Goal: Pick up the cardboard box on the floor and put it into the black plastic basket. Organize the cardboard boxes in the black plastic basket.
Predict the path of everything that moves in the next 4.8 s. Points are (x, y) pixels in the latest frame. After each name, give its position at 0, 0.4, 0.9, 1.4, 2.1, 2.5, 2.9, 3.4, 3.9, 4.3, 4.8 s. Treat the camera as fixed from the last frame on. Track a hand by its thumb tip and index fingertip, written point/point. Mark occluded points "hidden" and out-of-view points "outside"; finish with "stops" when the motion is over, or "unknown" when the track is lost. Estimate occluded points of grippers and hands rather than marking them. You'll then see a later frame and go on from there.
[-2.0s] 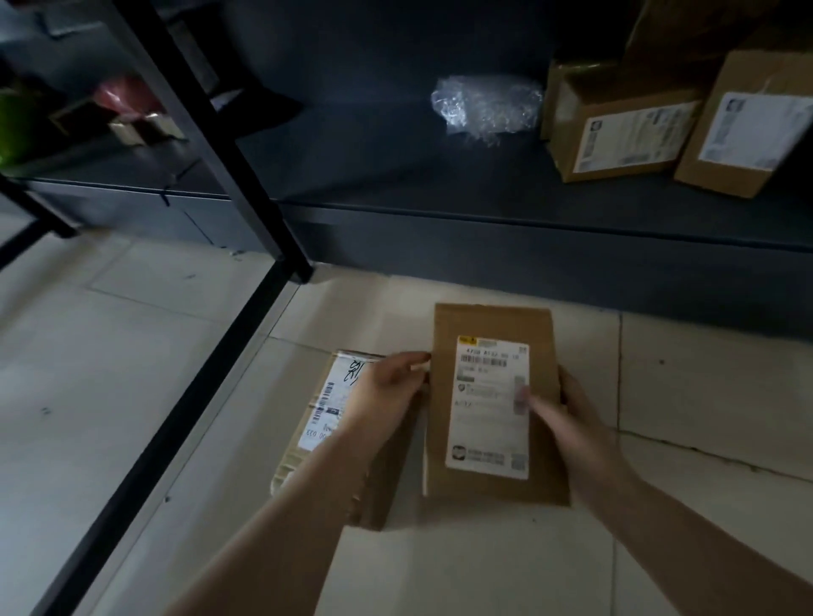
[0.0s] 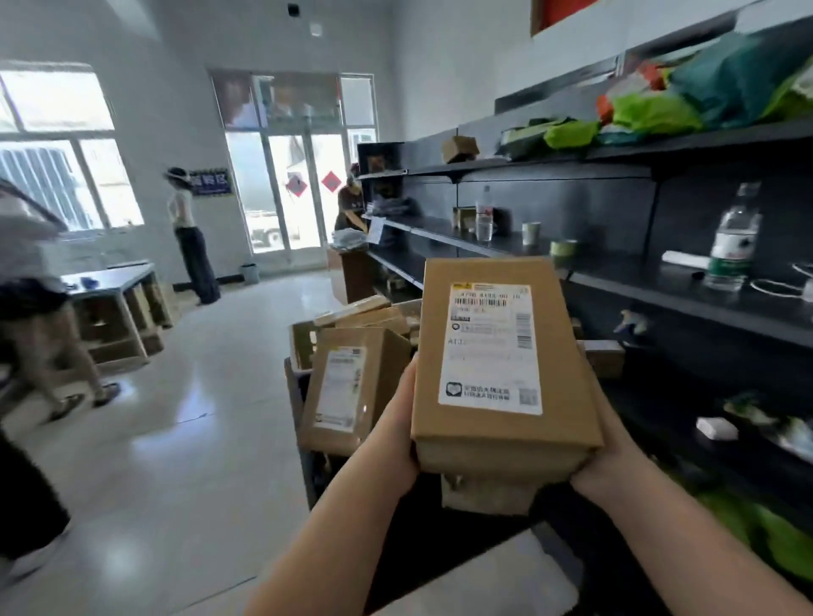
brown cardboard box with white A132 label: (500, 362) (274, 222) (295, 202) (348, 216) (403, 256) (379, 273) (366, 290) stops
worn cardboard box with black handwriting on its label: (489, 493) (297, 335) (311, 281) (355, 276) (404, 310) (414, 302) (424, 293) stops
taped cardboard box marked 1-5: (353, 387) (353, 387) (353, 387) (353, 387) (353, 387) (353, 387) (353, 387) (353, 387) (353, 387) (381, 346) (438, 336)
left hand: (445, 351)/(480, 371) (248, 235)/(243, 255) (279, 208)/(281, 222) (337, 215)/(340, 225) (382, 247)/(391, 267) (365, 254)/(376, 272) (357, 279)/(361, 290) (338, 266)/(342, 262) (306, 311)/(326, 306) (315, 293)/(339, 292) (399, 302)/(412, 320)
right hand: (578, 345)/(534, 363) (333, 191)/(288, 217) (339, 183)/(302, 201) (368, 207)/(351, 215) (415, 251)/(403, 255) (375, 254)/(390, 269) (363, 262)/(382, 272) (350, 258)/(378, 264) (296, 326)/(352, 334) (329, 332)/(371, 340) (405, 314)/(438, 343)

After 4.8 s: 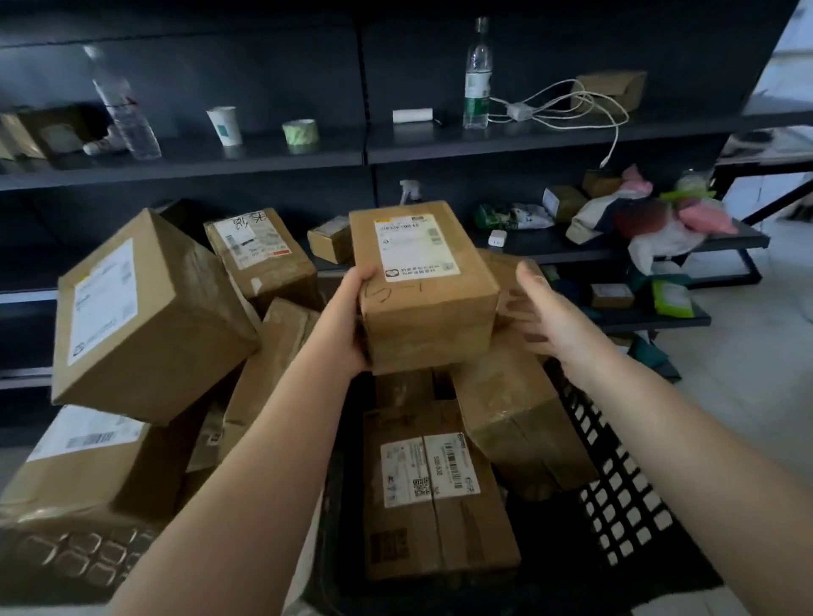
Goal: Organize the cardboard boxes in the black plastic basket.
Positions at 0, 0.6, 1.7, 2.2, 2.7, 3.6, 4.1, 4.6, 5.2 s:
taped cardboard box marked 1-5: (422, 286) (423, 327) (414, 330) stops
cardboard box with white B061 label: (521, 409) (507, 417) (566, 440) (614, 423) (568, 415) hidden hidden (605, 356) (606, 403)
left hand: (382, 267)/(388, 288) (424, 326)/(420, 299) (507, 331)/(489, 367) (517, 346)/(516, 390) (484, 364)/(503, 374) unknown
right hand: (506, 257)/(501, 279) (446, 418)/(496, 329) (586, 546)/(551, 386) (646, 548)/(575, 356) (581, 489)/(560, 333) unknown

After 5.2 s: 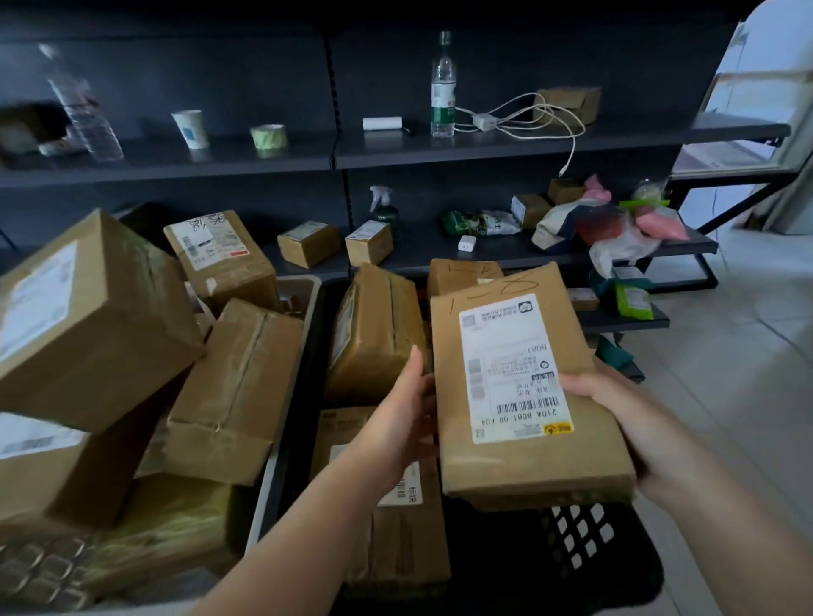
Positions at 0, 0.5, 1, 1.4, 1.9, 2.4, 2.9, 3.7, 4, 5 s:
cardboard box with white B061 label: (527, 387) (507, 463) (497, 517) (494, 463) (494, 463) (494, 463) hidden hidden hidden hidden
cardboard box with torn label marked 1-B: (462, 278) (462, 278) (462, 278) (462, 278) (479, 299) (499, 418) (511, 474) (487, 431) stops
small cardboard box with white label: hidden hidden (437, 342) (437, 342) (437, 342) (437, 342) (437, 342) (445, 306) (448, 294) (446, 338)
left hand: (423, 347)/(465, 378) (474, 416)/(459, 421) (460, 505)/(454, 479) (456, 345)/(448, 323) (463, 320)/(447, 324) (461, 413)/(452, 434) (456, 460)/(450, 456) (419, 295)/(411, 292) (408, 269)/(397, 289) (451, 333)/(468, 292)
right hand: (561, 387)/(538, 356) (498, 417)/(504, 395) (479, 509)/(469, 477) (485, 426)/(480, 431) (478, 318)/(490, 298) (481, 420)/(493, 362) (501, 447)/(504, 438) (443, 293)/(469, 282) (454, 314)/(470, 291) (454, 351)/(477, 337)

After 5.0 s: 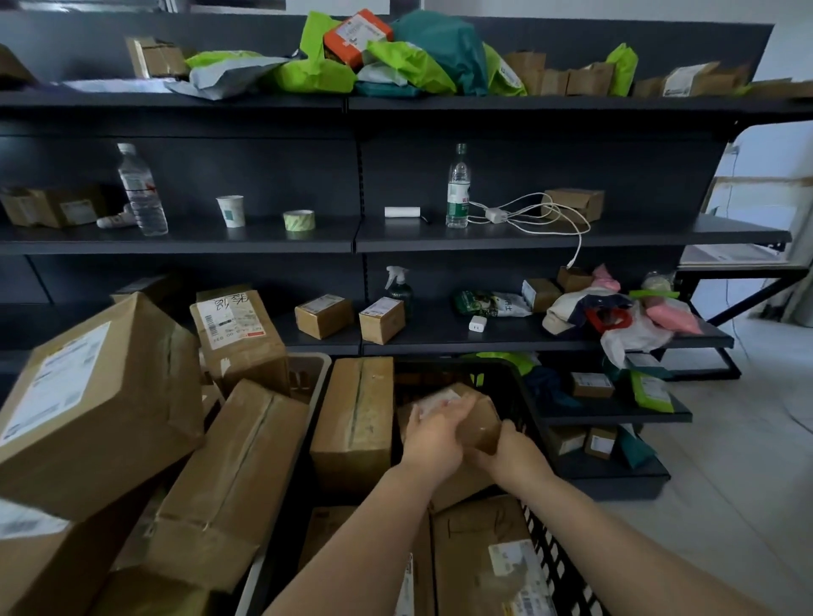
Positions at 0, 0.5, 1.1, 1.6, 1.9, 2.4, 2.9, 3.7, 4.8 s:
taped cardboard box marked 1-5: (353, 419) (353, 419) (353, 419) (353, 419) (382, 423) (444, 416) (413, 439) (430, 442) (454, 438)
left hand: (457, 430)/(475, 387) (456, 432)/(417, 415) (432, 451)/(423, 442) (442, 442)/(448, 426) (368, 387)/(358, 362) (430, 430)/(414, 416) (400, 458)/(416, 416) (402, 447)/(372, 429) (443, 457)/(430, 433)
right hand: (459, 448)/(484, 434) (456, 460)/(488, 385) (469, 446)/(475, 419) (448, 459)/(447, 461) (363, 399)/(379, 383) (450, 422)/(464, 409) (426, 445)/(454, 375) (431, 458)/(456, 426) (443, 467)/(457, 450)

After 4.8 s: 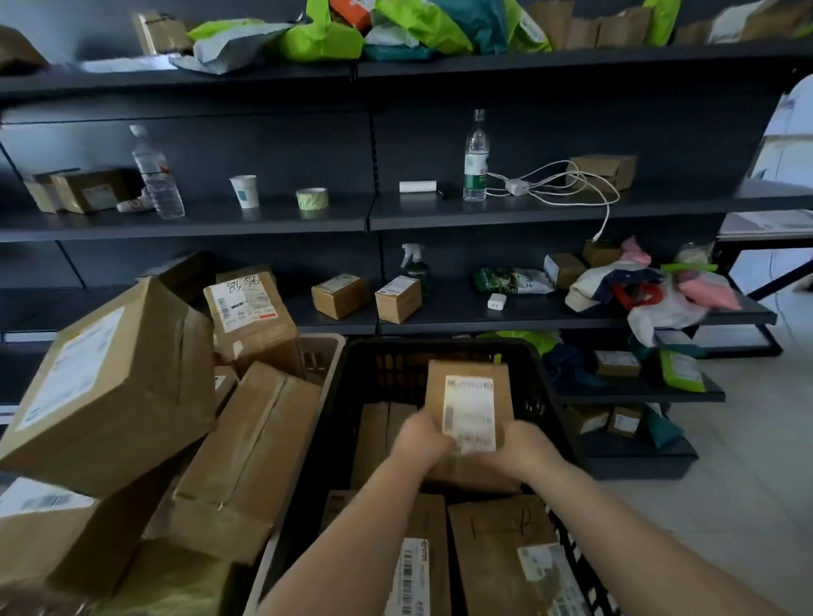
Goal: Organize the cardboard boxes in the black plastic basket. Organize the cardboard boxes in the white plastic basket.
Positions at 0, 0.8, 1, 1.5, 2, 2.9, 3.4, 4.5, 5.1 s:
brown cardboard box with white A132 label: (114, 385) (114, 385) (114, 385) (119, 386) (161, 382) (14, 370) outside outside outside
taped cardboard box marked 1-5: (470, 419) (491, 425) stops
flat cardboard box with red-cornered label: (63, 533) (63, 533) (63, 533) (63, 533) (63, 533) (63, 533) (55, 491) (23, 489) outside
left hand: (457, 440)/(444, 414) (396, 399)/(389, 362) (252, 392)/(251, 351) outside (31, 392)/(27, 390) outside outside (37, 494)/(53, 459) outside
right hand: (457, 450)/(471, 432) (402, 417)/(394, 390) (254, 420)/(265, 377) (30, 376)/(106, 327) (67, 351)/(153, 320) (17, 364)/(4, 371) (46, 457)/(147, 410) (66, 476)/(153, 464) (52, 421)/(63, 427)

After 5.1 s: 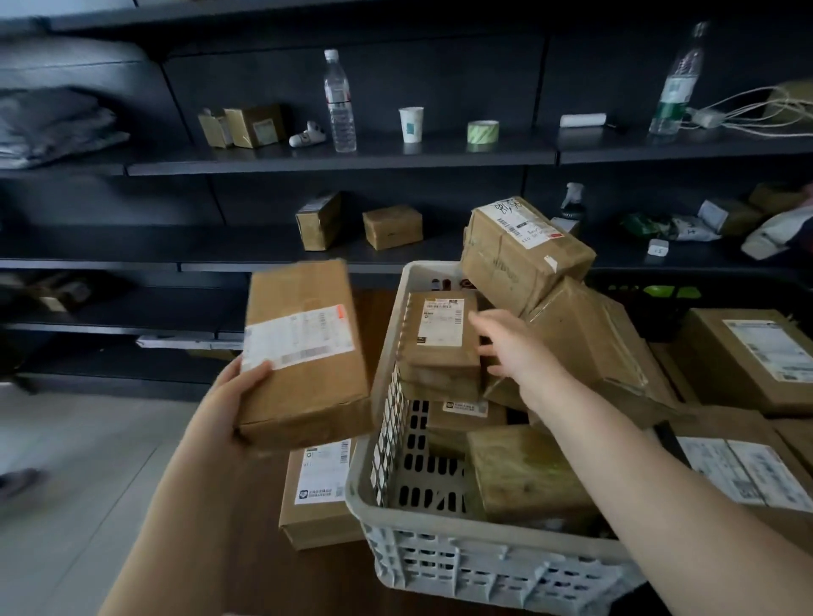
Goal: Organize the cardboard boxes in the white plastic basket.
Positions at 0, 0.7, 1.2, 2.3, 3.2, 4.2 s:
flat cardboard box with red-cornered label: (302, 353) (236, 496) (244, 488) stops
cardboard box with taped seam and B006 label: (597, 349) (597, 349) (597, 349) (494, 341) (283, 384) (328, 436)
cardboard box wrapped in yellowish tape: (527, 474) (527, 474) (527, 474) (527, 474) (519, 481) (548, 478)
left hand: (273, 363)/(268, 353) (197, 502)/(195, 491) (267, 388)/(263, 364) (467, 326)/(444, 334) (258, 378)/(268, 381) (329, 335)/(327, 323)
right hand: (464, 311)/(458, 318) (475, 455)/(466, 444) (458, 360)/(450, 346) (487, 338)/(488, 296) (512, 504)/(466, 400) (524, 452)/(498, 408)

